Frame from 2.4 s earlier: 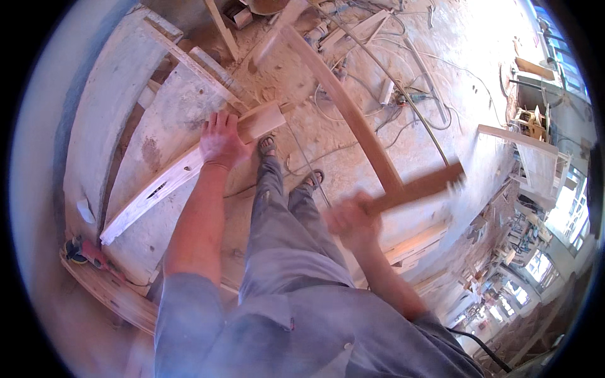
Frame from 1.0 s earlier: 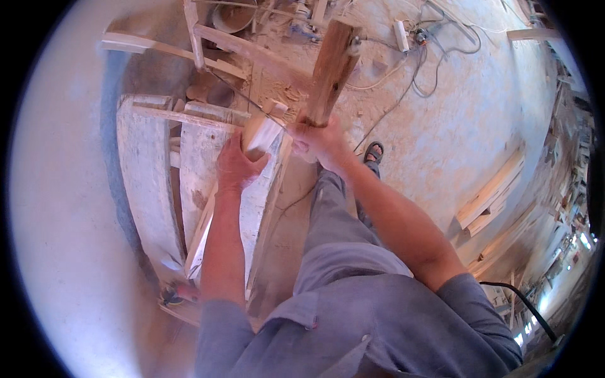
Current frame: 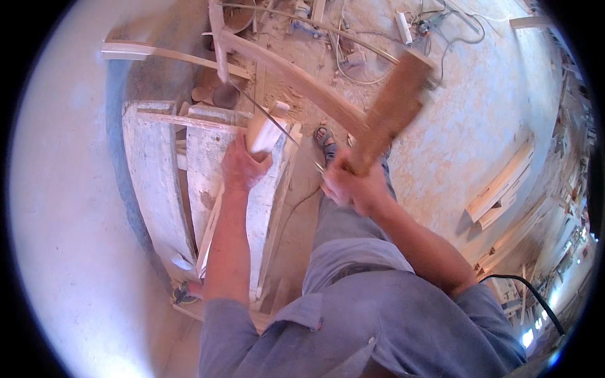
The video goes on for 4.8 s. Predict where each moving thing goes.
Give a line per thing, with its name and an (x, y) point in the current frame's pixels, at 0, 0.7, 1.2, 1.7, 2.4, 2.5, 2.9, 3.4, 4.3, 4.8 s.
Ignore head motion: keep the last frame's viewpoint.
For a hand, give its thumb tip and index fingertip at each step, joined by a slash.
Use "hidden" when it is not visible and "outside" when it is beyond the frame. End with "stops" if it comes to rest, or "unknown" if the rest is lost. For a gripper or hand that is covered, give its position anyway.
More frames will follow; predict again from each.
wooden frame saw: (302, 83) (362, 67) (429, 151) (464, 199) (425, 123) (426, 122) (391, 85) (275, 46) (281, 69) (277, 58)
long wooden beam with mortise slots: (222, 194) (232, 195) (248, 188) (252, 192) (159, 199) (212, 176) (247, 186) (258, 198) (241, 203) (239, 203)
left hand: (267, 155)/(243, 134) (274, 154)/(246, 134) (222, 216)/(212, 228) (209, 240)/(211, 235) (171, 212)/(158, 192) (223, 191)/(201, 173) (259, 195)/(237, 178) (271, 197)/(250, 188) (283, 141)/(257, 132) (284, 143)/(262, 134)
right hand: (323, 175)/(337, 178) (371, 156)/(382, 165) (438, 187)/(445, 195) (469, 213)/(473, 217) (445, 167)/(452, 170) (446, 172)/(454, 176) (425, 163)/(434, 170) (344, 128)/(355, 122) (349, 158)/(366, 172) (336, 133)/(348, 144)

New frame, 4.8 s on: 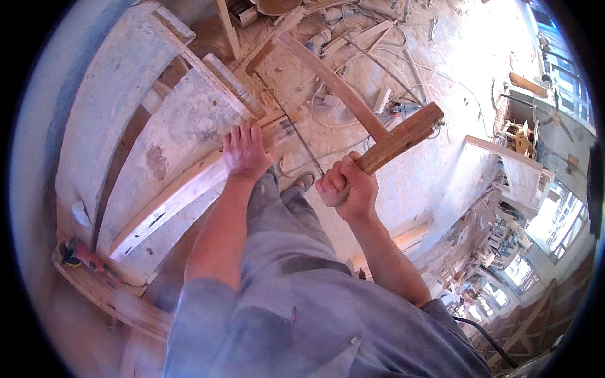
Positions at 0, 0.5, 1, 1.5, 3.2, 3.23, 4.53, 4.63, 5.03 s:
wooden frame saw: (338, 87) (332, 82) (344, 96) (348, 102) (358, 124) (358, 123) (352, 146) (355, 160) (344, 104)
left hand: (267, 145)/(255, 126) (267, 143)/(253, 124) (267, 144)/(253, 124) (267, 145)/(253, 126) (258, 143)/(243, 127) (257, 143)/(244, 128) (252, 148)/(243, 134) stops
right hand: (342, 167)/(348, 179) (337, 155)/(341, 166) (351, 183)/(359, 192) (354, 183)/(360, 196) (345, 193)/(347, 201) (344, 193)/(346, 202) (346, 231)/(351, 239) (352, 239)/(357, 247) (324, 170)/(331, 180)

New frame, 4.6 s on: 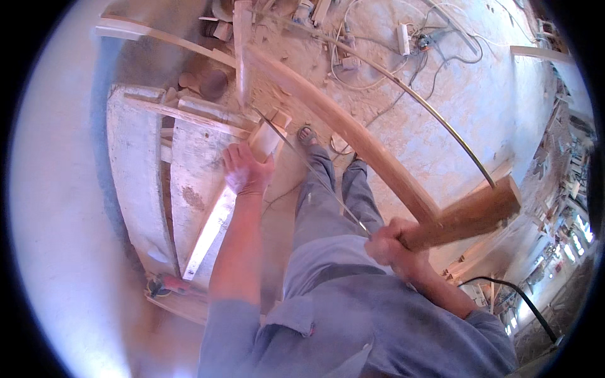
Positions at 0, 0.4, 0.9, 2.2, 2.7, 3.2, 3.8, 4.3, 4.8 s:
wooden frame saw: (352, 132) (291, 81) (287, 66) (189, 67) hidden hidden hidden hidden hidden
long wooden beam with mortise slots: (225, 200) (224, 204) (226, 202) (239, 216) (252, 190) (255, 182) (240, 167) (225, 195) (243, 219)
left hand: (267, 154)/(247, 147) (264, 152)/(247, 143) (271, 149)/(256, 140) (279, 144)/(268, 138) (278, 137)/(268, 134) (278, 192)/(253, 175) (236, 234)/(229, 239) (202, 224)/(215, 228) (225, 259)/(221, 245)
right hand: (371, 232)/(382, 239) (302, 164)/(318, 171) (346, 135)/(360, 142) (220, 33)/(214, 32) (301, 71)/(309, 78) (284, 79)/(288, 86) (260, 93)/(247, 74) (262, 102)/(244, 86) (314, 161)/(277, 147)

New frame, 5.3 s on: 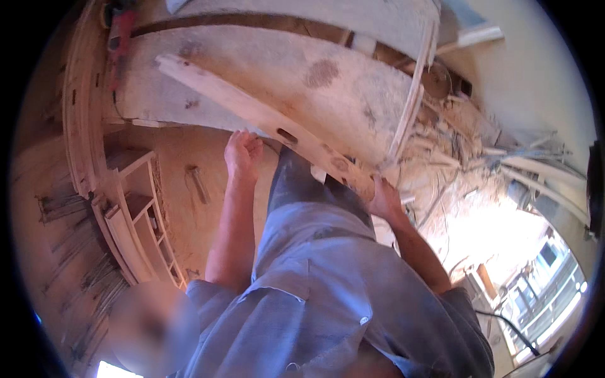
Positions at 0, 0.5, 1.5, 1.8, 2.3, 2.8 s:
long wooden beam with mortise slots: (279, 128) (313, 130) (323, 104) (326, 101) (333, 102) (337, 102)
left hand: (242, 129)/(246, 128) (269, 87)/(272, 91) (285, 77)/(282, 88) (288, 70)/(284, 84) (289, 61)/(285, 81) (303, 103)/(293, 76)
right hand: (364, 197)/(374, 178) (399, 184)/(410, 159) (427, 144)/(422, 151) (432, 143)/(424, 149) (415, 160)/(415, 154) (404, 197)/(406, 189)

